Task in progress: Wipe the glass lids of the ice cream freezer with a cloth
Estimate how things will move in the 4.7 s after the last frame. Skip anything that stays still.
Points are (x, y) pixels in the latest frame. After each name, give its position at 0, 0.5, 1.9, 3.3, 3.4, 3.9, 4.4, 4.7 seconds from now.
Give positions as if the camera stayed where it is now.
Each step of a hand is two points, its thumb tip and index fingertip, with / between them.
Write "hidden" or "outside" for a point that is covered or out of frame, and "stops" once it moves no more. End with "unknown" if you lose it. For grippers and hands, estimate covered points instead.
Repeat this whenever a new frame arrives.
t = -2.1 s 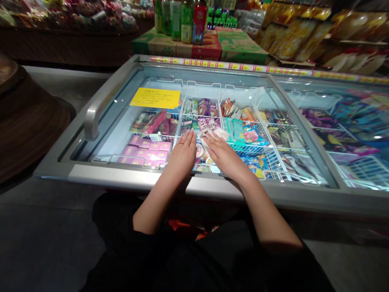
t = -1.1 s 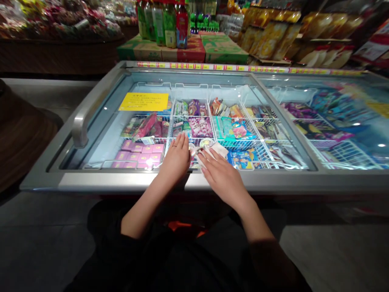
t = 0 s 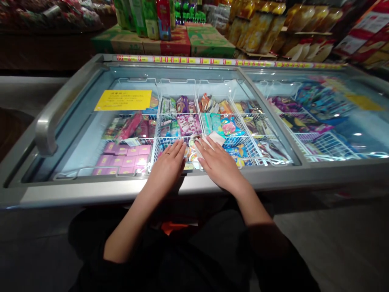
white wiping cloth: (207, 147) (210, 135) (203, 115) (210, 102) (205, 97) (209, 99) (204, 98) (202, 95)
left hand: (183, 157)/(187, 146) (185, 154)/(189, 142) (191, 127)/(192, 117) (191, 128)/(190, 117) (191, 128)/(190, 117) (191, 128)/(191, 117) (188, 118)/(189, 107) (190, 107)/(189, 98)
right hand: (201, 157)/(192, 142) (202, 144)/(194, 131) (199, 124)/(193, 115) (203, 107)/(200, 99) (198, 103)/(196, 96) (199, 103)/(195, 96) (199, 104)/(193, 97) (196, 98)/(192, 92)

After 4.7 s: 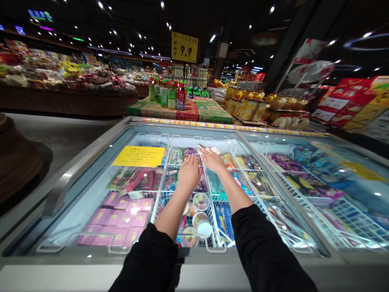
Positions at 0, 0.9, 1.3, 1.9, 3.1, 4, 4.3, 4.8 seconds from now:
white wiping cloth: (208, 153) (210, 155) (201, 149) (200, 148) (205, 143) (196, 146) (202, 144) (209, 143)
left hand: (197, 166)/(197, 157) (198, 167)/(195, 158) (197, 168)/(194, 159) (197, 169)/(196, 159) (197, 169)/(196, 159) (196, 169)/(195, 159) (194, 166)/(197, 158) (193, 152)/(192, 146)
right hand: (203, 156)/(199, 150) (205, 161)/(202, 151) (197, 154)/(194, 148) (199, 153)/(195, 148) (200, 146)/(198, 141) (194, 150)/(190, 144) (198, 148)/(195, 143) (203, 146)/(203, 141)

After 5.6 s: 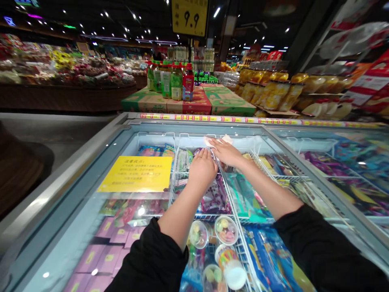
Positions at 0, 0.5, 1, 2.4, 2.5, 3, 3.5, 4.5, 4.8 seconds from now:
white wiping cloth: (218, 143) (226, 140) (220, 132) (218, 129) (220, 130) (209, 126) (217, 125) (209, 126) (223, 127)
right hand: (211, 148)/(208, 140) (219, 144)/(217, 138) (214, 135)/(212, 131) (211, 132)/(210, 128) (213, 134)/(211, 129) (204, 130)/(201, 126) (207, 127)/(209, 123) (204, 129)/(200, 124) (214, 127)/(215, 122)

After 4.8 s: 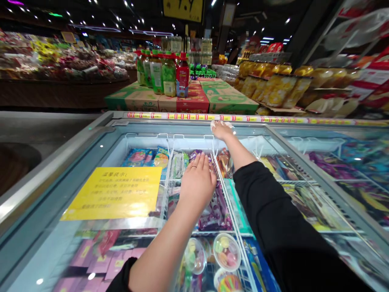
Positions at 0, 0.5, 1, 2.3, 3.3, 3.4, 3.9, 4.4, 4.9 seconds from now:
white wiping cloth: (222, 127) (223, 129) hidden (215, 139) (229, 141) (226, 141) (230, 144) (245, 159) (233, 171)

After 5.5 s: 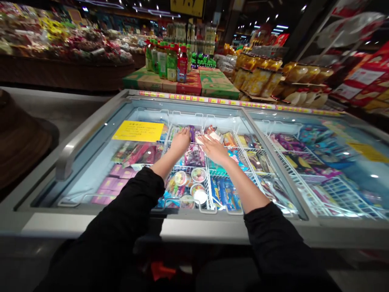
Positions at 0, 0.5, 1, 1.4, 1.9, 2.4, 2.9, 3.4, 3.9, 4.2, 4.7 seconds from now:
white wiping cloth: (208, 140) (209, 142) (213, 140) (216, 154) (207, 163) (204, 162) (223, 167) (224, 181) (211, 210) (211, 209) (208, 208)
left hand: (188, 136)/(190, 131) (187, 151)/(187, 142) (187, 151)/(188, 141) (187, 152)/(189, 141) (187, 151)/(190, 141) (187, 154)/(190, 143) (192, 192)/(195, 177) (187, 200)/(189, 183) stops
right hand: (203, 145)/(198, 137) (204, 149)/(198, 139) (206, 145)/(202, 136) (211, 164)/(203, 152) (205, 175)/(195, 163) (201, 172)/(192, 159) (214, 178)/(207, 163) (217, 192)/(208, 176) (214, 222)/(199, 209) (204, 224)/(196, 207) (211, 220)/(203, 199)

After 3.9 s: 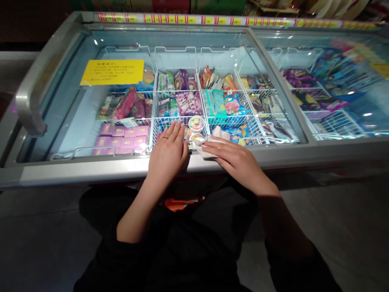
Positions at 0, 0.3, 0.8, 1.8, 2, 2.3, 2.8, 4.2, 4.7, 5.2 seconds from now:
white wiping cloth: (211, 144) (211, 144) (208, 142) (240, 147) (211, 149) (237, 147) (238, 142) (234, 109) (240, 100) (237, 105)
left hand: (186, 141)/(187, 123) (185, 141)/(187, 123) (185, 141)/(187, 124) (184, 141)/(187, 125) (183, 142)/(187, 125) (184, 142)/(187, 125) (212, 139)/(217, 124) (212, 134)/(213, 121) stops
right hand: (215, 154)/(198, 146) (204, 158)/(196, 145) (211, 152)/(202, 133) (236, 160)/(231, 145) (215, 162)/(206, 149) (236, 157)/(229, 143) (239, 154)/(228, 139) (230, 119)/(222, 106) (231, 110)/(226, 99) (235, 115)/(225, 105)

